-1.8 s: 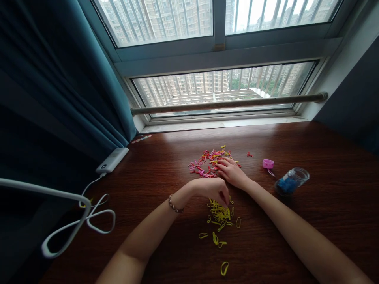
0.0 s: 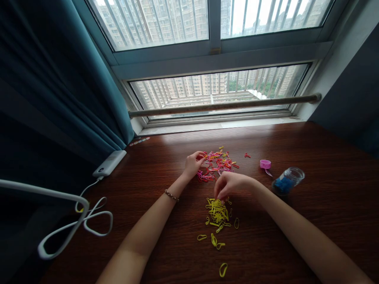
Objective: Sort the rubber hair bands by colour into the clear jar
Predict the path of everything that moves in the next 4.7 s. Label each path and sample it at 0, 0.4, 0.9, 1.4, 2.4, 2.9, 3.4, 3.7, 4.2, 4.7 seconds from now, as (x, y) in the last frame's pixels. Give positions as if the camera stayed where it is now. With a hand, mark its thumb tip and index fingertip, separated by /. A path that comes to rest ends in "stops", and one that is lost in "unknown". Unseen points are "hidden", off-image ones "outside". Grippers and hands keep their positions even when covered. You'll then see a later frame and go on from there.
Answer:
yellow hair band: hidden (215, 168) (220, 185) hidden hidden hidden hidden hidden hidden hidden
yellow hair band: hidden hidden hidden hidden hidden hidden hidden hidden (229, 155) (225, 162)
left hand: (206, 158)/(206, 156) (214, 170)/(215, 170) (219, 185)/(221, 186) (215, 170)/(215, 171) (215, 170)/(214, 170) (214, 165)/(214, 166) (215, 168)/(214, 167) (210, 164)/(212, 162) (212, 165)/(213, 165) (221, 190)/(224, 192)
right hand: (219, 195)/(216, 195) (230, 159)/(226, 156) (225, 163)/(223, 158) (228, 161)/(224, 160) (231, 155)/(228, 159) (225, 168)/(220, 173) (236, 163)/(232, 162) (237, 159)/(231, 157) (234, 157)/(231, 153) (229, 161)/(227, 158)

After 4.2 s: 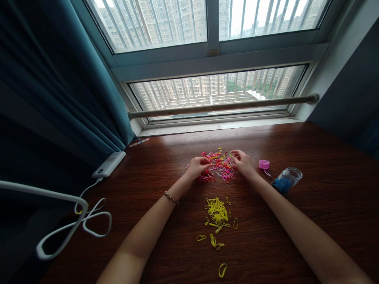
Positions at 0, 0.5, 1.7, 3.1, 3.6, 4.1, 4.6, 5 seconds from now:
yellow hair band: (228, 155) (224, 163) hidden hidden hidden hidden hidden hidden
left hand: (211, 166)/(212, 166) (221, 191)/(223, 193) (206, 161)/(206, 161) (213, 168)/(217, 159) (211, 166)/(212, 161) (210, 163)/(212, 162) (206, 161)/(205, 161) (208, 161)/(208, 161)
right hand: (234, 157)/(230, 153) (228, 161)/(226, 159) (223, 154)/(217, 151) (222, 165)/(218, 165) (223, 163)/(220, 160) (229, 159)/(224, 158) (228, 161)/(224, 158) (227, 162)/(222, 161)

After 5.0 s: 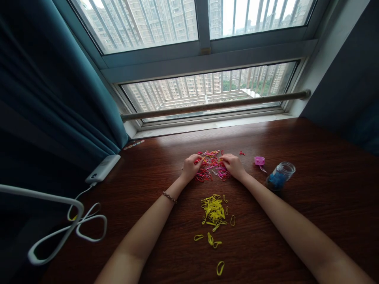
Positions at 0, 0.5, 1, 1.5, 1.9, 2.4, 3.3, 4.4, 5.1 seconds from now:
yellow hair band: hidden (223, 159) (224, 160) (223, 159) (225, 159) (215, 174) hidden hidden hidden
yellow hair band: (203, 159) (207, 168) (211, 177) (216, 189) hidden hidden hidden hidden hidden
left hand: (204, 160)/(204, 160) (206, 164)/(207, 161) (209, 166)/(211, 167) (216, 186)/(217, 186) (206, 163)/(208, 162) (202, 163)/(206, 157) (202, 163)/(205, 159) (215, 174)/(216, 173) (211, 168)/(209, 159)
right hand: (223, 160)/(218, 159) (225, 161)/(220, 155) (224, 160)/(223, 159) (226, 158)/(223, 156) (227, 157)/(224, 157) (215, 175)/(211, 174) (226, 163)/(220, 161) (227, 156)/(226, 157) (232, 151)/(228, 158)

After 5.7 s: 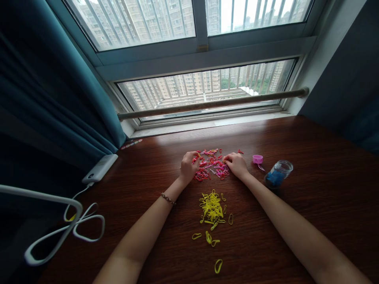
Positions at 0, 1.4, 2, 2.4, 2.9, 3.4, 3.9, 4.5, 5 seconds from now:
yellow hair band: hidden hidden hidden hidden (209, 170) (213, 190) hidden hidden hidden
left hand: (200, 158)/(199, 157) (201, 162)/(200, 161) (197, 161)/(198, 162) (198, 158)/(196, 158) (209, 171)/(209, 170) (213, 189)/(214, 188) (212, 166)/(213, 163) (211, 164)/(212, 165) (212, 165)/(210, 165)
right hand: (225, 160)/(224, 161) (214, 172)/(210, 171) (228, 158)/(223, 157) (228, 158)/(224, 155) (229, 159)/(223, 158) (225, 158)/(223, 158) (219, 160)/(218, 157) (215, 162)/(215, 157) (213, 165)/(212, 162)

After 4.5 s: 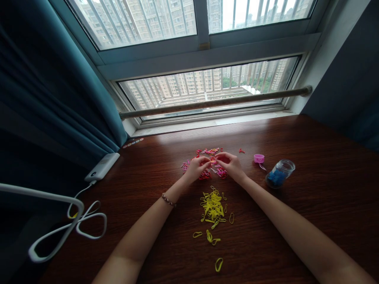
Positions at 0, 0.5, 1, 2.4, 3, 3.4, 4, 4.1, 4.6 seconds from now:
left hand: (212, 163)/(213, 164) (213, 164)/(211, 164) (211, 164)/(211, 165) (202, 160)/(204, 159) (204, 164)/(209, 162) (204, 162)/(206, 160) (200, 158)/(200, 158) stops
right hand: (217, 161)/(216, 157) (215, 164)/(213, 162) (218, 159)/(217, 159) (216, 156)/(210, 154) (220, 153)/(216, 152) (216, 159)/(216, 157) (220, 154)/(220, 156) (220, 155)/(220, 156) (220, 158)/(219, 158)

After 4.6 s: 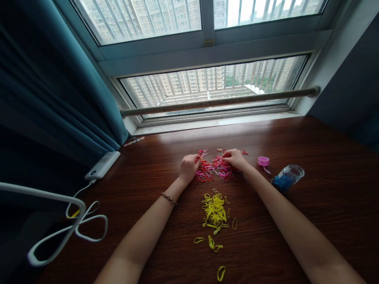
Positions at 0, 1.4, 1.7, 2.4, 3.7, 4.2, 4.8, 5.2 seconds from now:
yellow hair band: (200, 158) (210, 160) (210, 159) (215, 192) hidden hidden hidden hidden
left hand: (200, 159)/(201, 159) (211, 162)/(209, 160) (210, 161)/(207, 159) (217, 183)/(217, 188) (204, 183)/(205, 178) (203, 169)/(201, 164) (207, 166)/(209, 158) (205, 168)/(207, 163)
right hand: (223, 160)/(222, 159) (213, 161)/(210, 157) (218, 161)/(214, 156) (223, 154)/(220, 153) (225, 165)/(231, 161) (215, 163)/(213, 159) (219, 159)/(220, 153) (214, 167)/(211, 165)

